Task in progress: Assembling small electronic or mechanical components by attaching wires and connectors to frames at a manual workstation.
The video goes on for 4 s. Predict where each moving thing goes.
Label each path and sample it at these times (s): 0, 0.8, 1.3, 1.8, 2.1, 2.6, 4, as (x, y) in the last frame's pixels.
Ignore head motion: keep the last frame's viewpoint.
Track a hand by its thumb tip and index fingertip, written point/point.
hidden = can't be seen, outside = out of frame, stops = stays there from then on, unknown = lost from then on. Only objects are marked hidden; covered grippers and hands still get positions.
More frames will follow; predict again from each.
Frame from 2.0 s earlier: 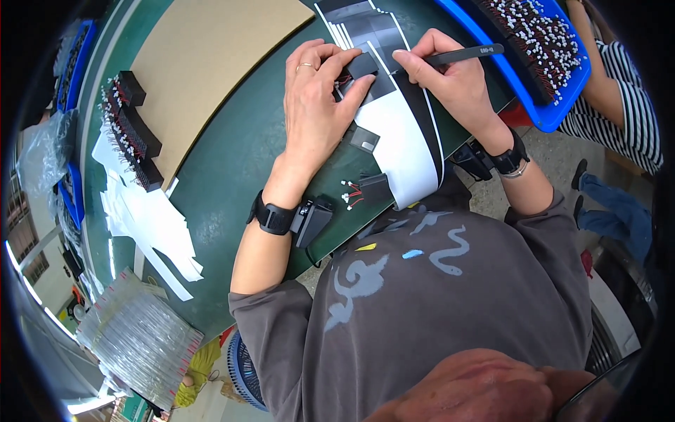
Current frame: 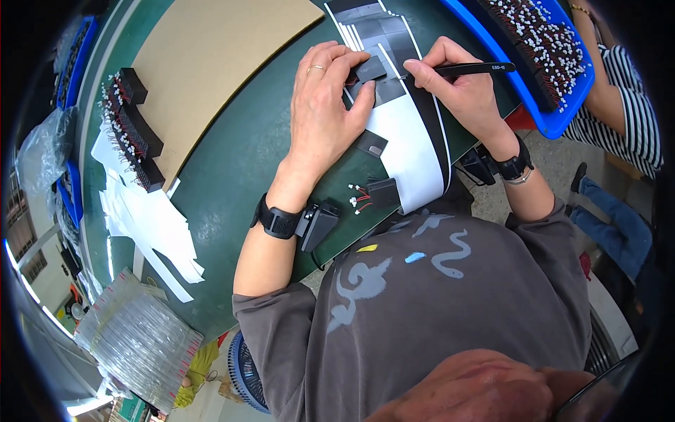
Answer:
black tweezers: (460, 70) (459, 71) (459, 86) (451, 43) (449, 40) (449, 41) (425, 79)
black square adhesive patch: (389, 91) (389, 91) (387, 93) (379, 68) (378, 69) (378, 72) (375, 61)
right hand: (410, 71)/(423, 77) (409, 74)/(421, 76) (410, 88)/(424, 90) (418, 33)/(424, 52) (412, 32)/(420, 51) (410, 36)/(418, 53) (384, 73)/(390, 60)

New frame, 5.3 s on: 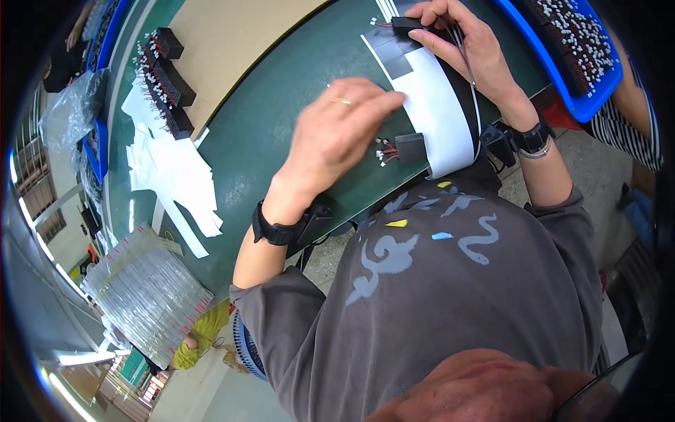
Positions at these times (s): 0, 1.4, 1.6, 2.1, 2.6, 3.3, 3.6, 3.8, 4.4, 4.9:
black tweezers: (461, 51) (467, 38) (468, 45) (472, 52) (470, 37) (484, 11) outside stops
small flat dark wired module: (406, 24) (388, 32) stops
black square adhesive patch: hidden (405, 70) (405, 70) (406, 69) (409, 71) (405, 44) (392, 29) stops
left hand: (372, 115)/(390, 101) (381, 29)/(395, 20) (383, 28)/(397, 17) (382, 26)/(398, 18) (382, 27)/(400, 20) (378, 27)/(398, 19) (376, 27)/(398, 18) stops
right hand: (418, 39)/(431, 25) (417, 45)/(432, 52) (419, 51)/(436, 56) (420, 60)/(436, 62) (423, 43)/(442, 51) (437, 17)/(449, 33) outside/(441, 8) outside/(430, 6) outside/(429, 13) outside/(427, 13)

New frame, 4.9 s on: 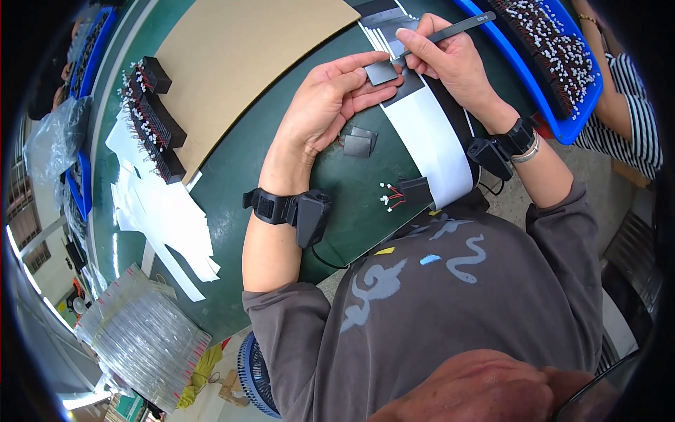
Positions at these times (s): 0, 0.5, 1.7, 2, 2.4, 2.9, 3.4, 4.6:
black tweezers: (446, 33) (447, 36) (425, 31) (425, 56) (421, 101) (414, 116) hidden (493, 47)
small flat dark wired module: (381, 73) (382, 75) (380, 65) (379, 68) (372, 102) (357, 129) (360, 145) (360, 145)
black square adhesive patch: (382, 72) (381, 74) (372, 64) (369, 65) hidden hidden hidden hidden
left hand: (365, 73)/(386, 58) (364, 75)/(385, 61) (367, 61)/(382, 48) (366, 61)/(371, 47) (356, 76)/(359, 65) (292, 89)/(303, 71) (289, 87)/(301, 71) (481, 153)/(443, 132)
right hand: (404, 38)/(415, 51) (404, 40)/(416, 53) (400, 28)/(412, 39) (421, 18)/(423, 26) (388, 95)/(392, 79) (373, 118)/(381, 103) (375, 78)/(375, 69) outside

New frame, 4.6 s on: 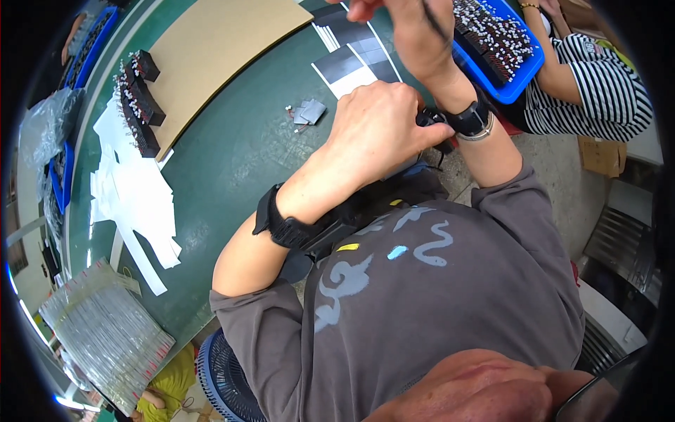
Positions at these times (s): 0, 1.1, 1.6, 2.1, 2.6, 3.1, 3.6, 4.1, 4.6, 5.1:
black tweezers: (432, 19) (415, 47) (423, 53) (429, 54) (423, 54) (455, 58) (420, 49) (419, 51) (431, 70) (421, 27)
black square adhesive patch: hidden (365, 76) (365, 76) (365, 76) (365, 76) (365, 76) (365, 76) (365, 76) (369, 106) (361, 56)
left hand: (441, 133)/(404, 118) (347, 55)/(359, 51) (349, 52)/(361, 46) stops
right hand: outside (373, 56)/(392, 65) (378, 59)/(395, 68) (380, 63)/(395, 71) (378, 60)/(395, 70) (394, 70)/(406, 78) (378, 58)/(396, 65) (377, 61)/(396, 67) (389, 79)/(401, 84) (383, 24)/(397, 38)

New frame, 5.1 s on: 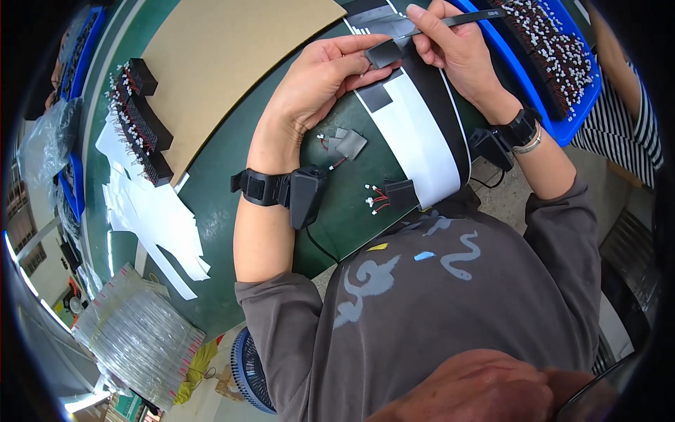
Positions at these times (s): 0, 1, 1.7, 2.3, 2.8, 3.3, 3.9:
black tweezers: (456, 21) (432, 66) (439, 59) (442, 60) hidden hidden (447, 56)
left hand: (370, 59)/(385, 41) (372, 61)/(363, 21) (368, 51)/(383, 37) (366, 50)/(383, 37) (367, 51)/(384, 38) (370, 50)/(383, 34) (366, 51)/(369, 38)
right hand: (411, 14)/(426, 31) (386, 54)/(394, 44) (388, 47)/(400, 43) (388, 49)/(401, 47) unknown

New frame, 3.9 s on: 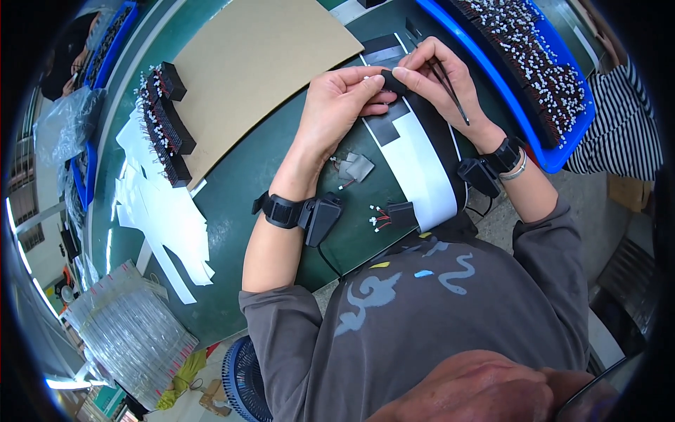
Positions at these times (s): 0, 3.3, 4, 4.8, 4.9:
black tweezers: (448, 87) hidden (463, 74) stops
left hand: (378, 80)/(381, 68) (390, 84)/(393, 62) (390, 92)/(393, 62) (396, 91)/(398, 62) (396, 91)/(398, 63)

